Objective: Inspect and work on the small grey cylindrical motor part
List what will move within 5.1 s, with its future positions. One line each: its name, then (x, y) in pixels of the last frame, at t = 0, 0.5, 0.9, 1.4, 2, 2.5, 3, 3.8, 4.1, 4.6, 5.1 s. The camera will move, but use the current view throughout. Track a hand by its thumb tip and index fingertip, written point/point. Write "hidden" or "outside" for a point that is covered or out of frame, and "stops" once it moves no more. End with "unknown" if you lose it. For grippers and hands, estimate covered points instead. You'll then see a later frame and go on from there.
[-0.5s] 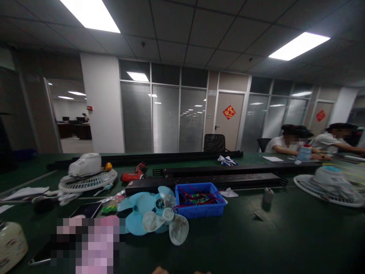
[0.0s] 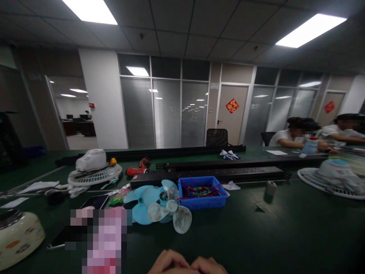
small grey cylindrical motor: hidden outside outside outside outside outside (192, 272) (192, 271) (192, 269) (191, 272) outside

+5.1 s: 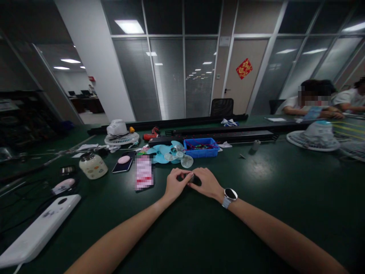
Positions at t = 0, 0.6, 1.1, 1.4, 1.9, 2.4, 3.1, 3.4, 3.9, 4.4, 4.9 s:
small grey cylindrical motor: (191, 178) (193, 175) (192, 175) (193, 176) (193, 177) (192, 176) (191, 177) (191, 177) (192, 178) (202, 220) (207, 248)
left hand: (191, 174)/(191, 173) (187, 176)/(189, 175) (185, 170)/(187, 169) (191, 174)/(193, 173) (190, 172)/(191, 171) (191, 173)/(193, 171) (190, 184)/(192, 167) (195, 181)/(195, 172) (195, 182)/(196, 173) (205, 230)/(208, 214) (215, 264)/(216, 238)
right hand: (189, 183)/(191, 176) (191, 180)/(193, 176) (191, 181)/(193, 177) (191, 183)/(193, 179) (190, 183)/(192, 178) (190, 183)/(193, 179) (194, 178)/(188, 170) (195, 175)/(191, 174) (195, 174)/(190, 174) (200, 221)/(200, 219) (203, 245)/(212, 251)

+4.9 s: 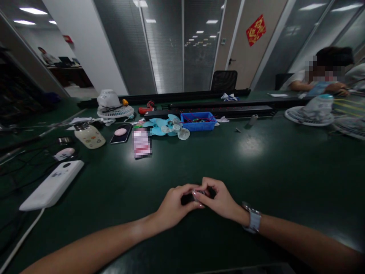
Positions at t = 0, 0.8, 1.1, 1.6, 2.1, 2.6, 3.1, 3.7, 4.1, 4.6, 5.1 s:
small grey cylindrical motor: (198, 196) (191, 221) (191, 220) (196, 221) (196, 221) (197, 221) (196, 217) (195, 222) (194, 223) (194, 226) (195, 220)
left hand: (204, 206)/(206, 190) (199, 237)/(193, 218) (199, 239)/(192, 218) (204, 240)/(199, 218) (204, 240)/(198, 218) (205, 239)/(199, 217) (203, 238)/(199, 215) (203, 239)/(195, 221) (200, 232)/(193, 222) (203, 238)/(196, 220) (203, 237)/(196, 216)
right hand: (194, 194)/(202, 198) (210, 212)/(204, 204) (211, 212)/(203, 201) (197, 222)/(193, 216) (196, 225)/(192, 219) (198, 225)/(197, 209) (213, 219)/(206, 207) (195, 223)/(190, 227) (194, 231)/(190, 233) (195, 226)/(189, 230) (196, 224)/(192, 219)

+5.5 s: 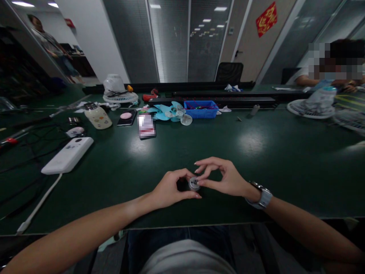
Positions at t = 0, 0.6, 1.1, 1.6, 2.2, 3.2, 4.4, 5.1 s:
small grey cylindrical motor: (194, 184) (194, 183) (191, 176) (192, 176) stops
left hand: (200, 198)/(196, 183) (201, 197)/(196, 182) (196, 190)/(195, 173) stops
right hand: (199, 185)/(198, 177) (204, 176)/(201, 158) (209, 179)/(206, 172) (194, 179)/(193, 175) (194, 176)/(195, 171) (206, 178)/(202, 171) (195, 176)/(191, 174) (195, 183)/(189, 170)

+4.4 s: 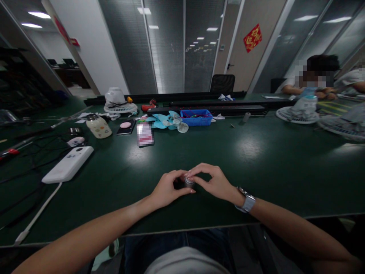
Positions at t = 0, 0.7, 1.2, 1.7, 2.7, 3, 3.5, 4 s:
small grey cylindrical motor: (189, 181) (190, 180) (188, 181) (189, 182) (188, 179) (189, 179) (188, 179) (188, 172)
left hand: (195, 193)/(192, 177) (194, 192)/(192, 178) (194, 193)/(192, 177) (194, 193)/(192, 177) (192, 187)/(192, 174) (192, 186)/(190, 175) (190, 186)/(188, 175) (187, 179)/(186, 171)
right hand: (190, 180)/(187, 178) (190, 186)/(184, 174) (192, 178)/(189, 169) (191, 179)/(188, 175) (191, 175)/(190, 173) (191, 174)/(188, 174) (190, 177)/(188, 173) (188, 178)/(186, 166)

